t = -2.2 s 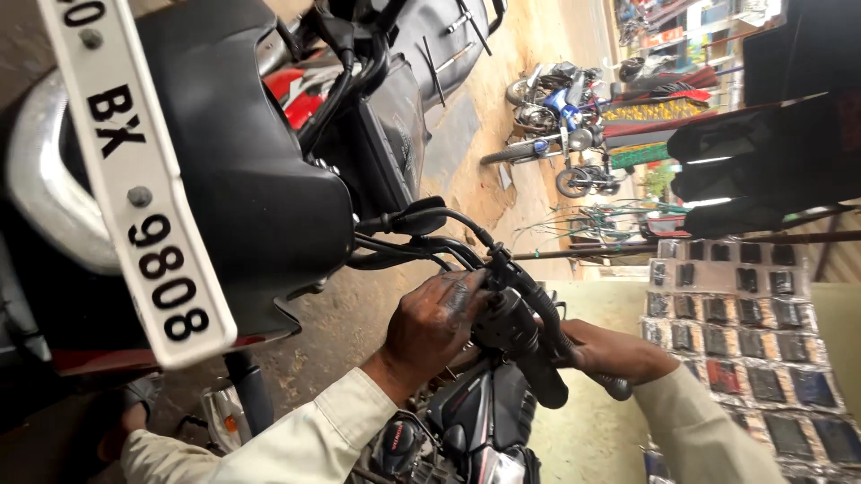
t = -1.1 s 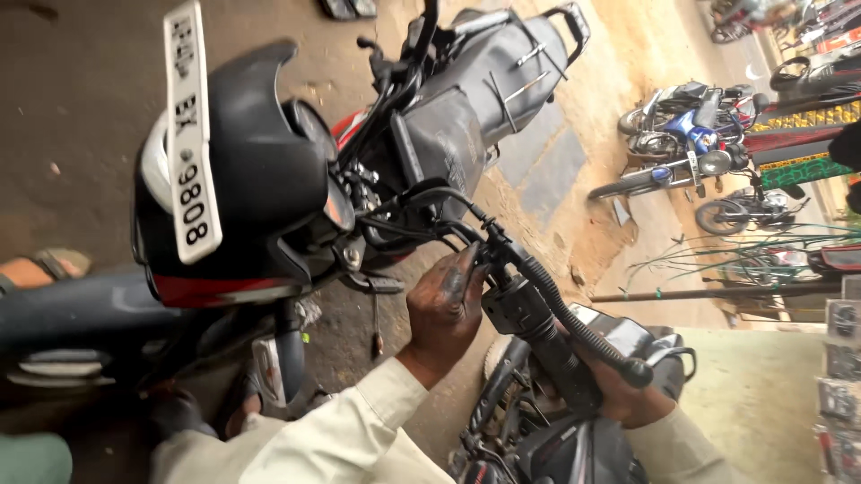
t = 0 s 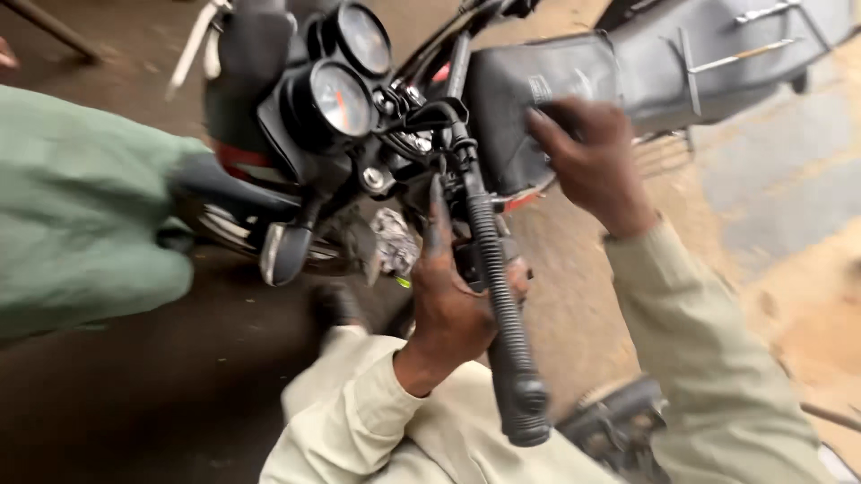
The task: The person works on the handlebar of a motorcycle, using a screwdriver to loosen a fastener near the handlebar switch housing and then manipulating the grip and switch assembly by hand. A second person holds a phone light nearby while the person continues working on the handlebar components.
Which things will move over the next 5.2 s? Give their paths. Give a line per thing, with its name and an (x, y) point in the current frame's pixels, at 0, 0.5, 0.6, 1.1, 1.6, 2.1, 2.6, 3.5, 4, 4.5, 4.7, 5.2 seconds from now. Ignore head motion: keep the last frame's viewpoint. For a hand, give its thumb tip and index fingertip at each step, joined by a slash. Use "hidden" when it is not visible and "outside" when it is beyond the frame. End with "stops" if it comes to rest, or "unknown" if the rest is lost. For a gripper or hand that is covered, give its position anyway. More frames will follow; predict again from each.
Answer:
black ribbed clutch lever: (500, 289) (500, 289) (500, 289) (500, 289) (500, 289) (500, 289) (477, 280) (490, 280) stops
left hand: (523, 266)/(449, 173) (534, 254)/(492, 185) (521, 250)/(482, 185) (476, 281)/(445, 245) (478, 263)/(444, 226) (416, 239)/(432, 201) (394, 254)/(401, 211) (455, 252)/(462, 197) (462, 258)/(471, 204) (453, 247)/(458, 194) (445, 244)/(458, 203) (479, 254)/(486, 195)
right hand: (536, 123)/(534, 122) (588, 127)/(587, 119) (586, 108)/(588, 97) (533, 41)/outside (535, 37)/outside (602, 385)/(562, 400) (517, 396)/(502, 410) (528, 391)/(515, 387) (530, 388)/(511, 383) (534, 388)/(518, 380) stops

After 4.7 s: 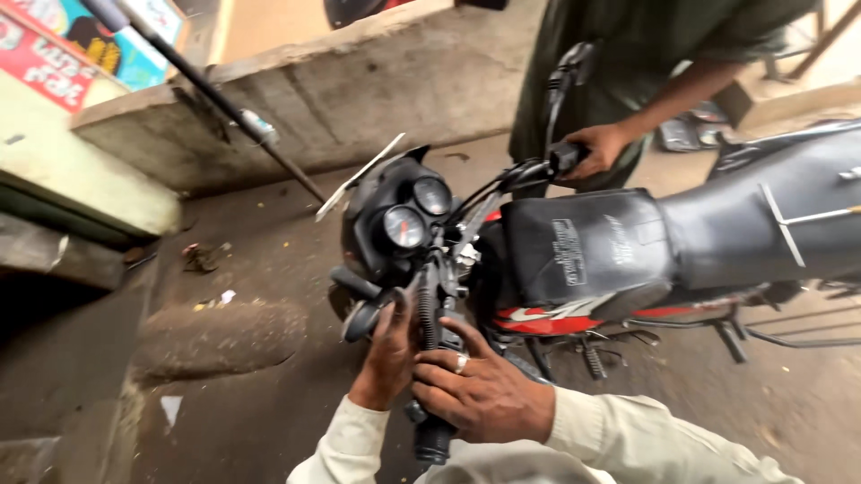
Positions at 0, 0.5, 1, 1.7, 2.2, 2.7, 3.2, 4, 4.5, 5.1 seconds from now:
black ribbed clutch lever: (428, 323) (428, 317) (437, 303) (445, 296) (460, 290) (450, 290) (445, 281) (445, 289) (377, 314) (392, 317)
left hand: (394, 292)/(433, 282) (394, 292)/(441, 275) (389, 290)/(430, 291) (399, 290)/(425, 297) (409, 292)/(415, 282) (404, 292)/(411, 283) (401, 294)/(409, 286) (409, 287)/(420, 284) (415, 273)/(424, 265) (421, 277)/(429, 259)
right hand: (447, 416)/(416, 388) (444, 415)/(418, 391) (433, 403)/(411, 386) (435, 407)/(402, 383) (442, 402)/(411, 385) (437, 404)/(414, 393) (432, 386)/(391, 361) (442, 396)/(399, 362) (446, 443)/(393, 353) (429, 337)/(455, 354)

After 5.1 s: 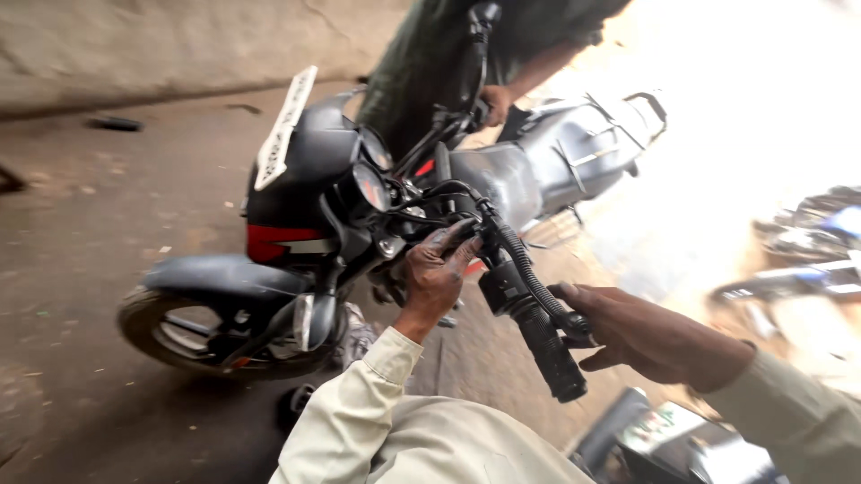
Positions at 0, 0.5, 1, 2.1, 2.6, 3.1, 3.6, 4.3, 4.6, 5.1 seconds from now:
left hand: (479, 238)/(475, 217) (468, 238)/(465, 217) (469, 238)/(464, 216) (472, 244)/(467, 223) (468, 240)/(467, 221) (471, 237)/(468, 216) (475, 239)/(472, 219) (475, 244)/(469, 220) (476, 249)/(472, 224) (456, 243)/(455, 225)
right hand: (567, 288)/(543, 303) (560, 307)/(553, 327) (561, 310)/(547, 327) (554, 312)/(539, 331) (551, 333)/(540, 333) (558, 314)/(541, 330) (563, 309)/(546, 323) (564, 325)/(550, 334) (569, 307)/(540, 315) (576, 288)/(554, 290)

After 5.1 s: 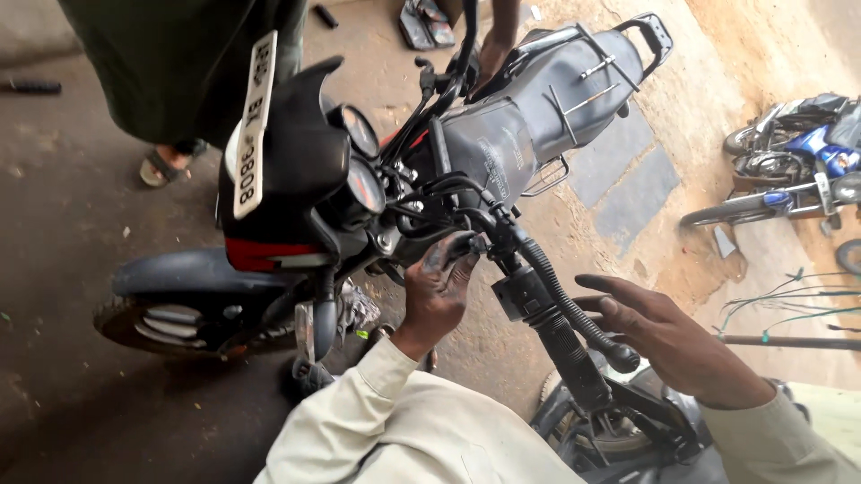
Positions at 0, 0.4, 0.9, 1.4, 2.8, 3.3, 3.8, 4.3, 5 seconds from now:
small black wired switch: (476, 243) (469, 240) (465, 255) (459, 271) (460, 260) (475, 249) (482, 245) (489, 242) (491, 241)
left hand: (474, 252)/(471, 230) (468, 251)/(470, 236) (452, 261)/(462, 242) (441, 266)/(451, 254) (458, 273)/(460, 249) (481, 257)/(477, 234) (485, 253)/(480, 234) (491, 254)/(486, 233) (494, 255)/(487, 232)
right hand: (610, 304)/(577, 292) (581, 347)/(570, 323) (552, 342)/(559, 332) (478, 357)/(487, 333) (460, 377)/(473, 345) (647, 368)/(668, 361) (589, 354)/(618, 327) (575, 356)/(588, 330) (612, 370)/(621, 334)

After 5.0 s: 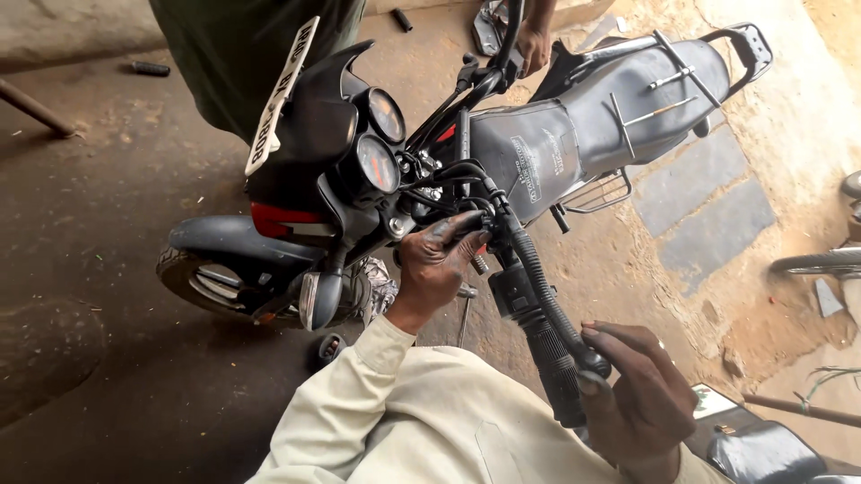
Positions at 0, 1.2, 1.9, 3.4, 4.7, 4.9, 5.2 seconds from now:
black ribbed clutch lever: (545, 296) (530, 284) (530, 284) (530, 284) (522, 229) (557, 257) (546, 253)
small black wired switch: (484, 222) (428, 209) (442, 231) (457, 219) (461, 194) (465, 202) (459, 195)
left hand: (485, 236)/(481, 213) (415, 198)/(431, 206) (429, 222)/(438, 215) (437, 214)/(459, 202) (450, 221)/(461, 191) (460, 225)/(462, 195) (458, 210)/(459, 192)
right hand: (582, 365)/(600, 330) (425, 227)/(442, 202) (432, 245)/(451, 229) (456, 233)/(463, 229) (485, 212)/(515, 179) (511, 255)/(544, 235) (509, 250)/(540, 232)

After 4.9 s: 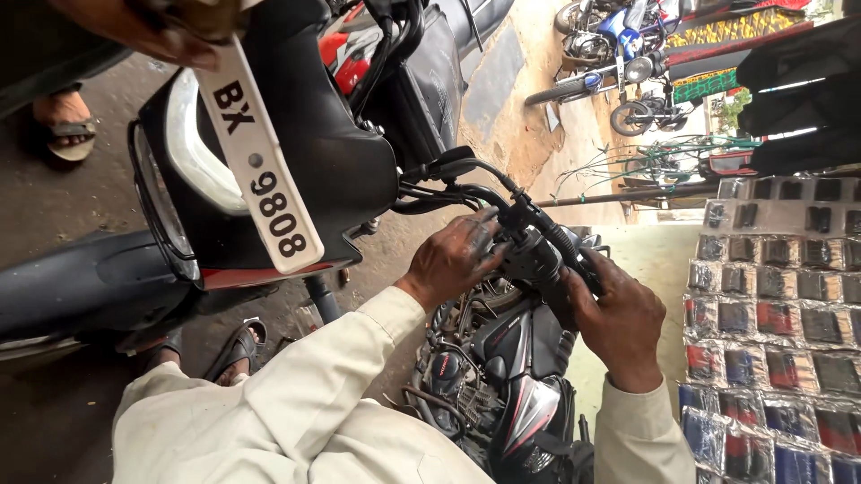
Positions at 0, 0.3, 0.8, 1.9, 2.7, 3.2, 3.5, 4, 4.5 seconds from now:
black ribbed clutch lever: (565, 249) (557, 248) (558, 249) (573, 266) (573, 266) (573, 266) (573, 266) (573, 266) (582, 264)
small black wired switch: (498, 227) (498, 226) (496, 227) (478, 246) (498, 234) (505, 227) (508, 226) (511, 223) (512, 219)
left hand: (500, 249)/(493, 221) (503, 241)/(496, 222) (496, 245)/(493, 219) (472, 255)/(474, 232) (497, 245)/(494, 225) (507, 241)/(506, 219) (510, 238)/(510, 213) (512, 233)/(515, 212) (514, 231)/(509, 214)
right hand: (567, 275)/(580, 251) (563, 271)/(579, 251) (561, 274)/(577, 254) (492, 247)/(483, 244) (539, 277)/(541, 261) (555, 292)/(567, 278) (552, 293)/(563, 279) (549, 288)/(560, 275) (587, 290)/(616, 269)

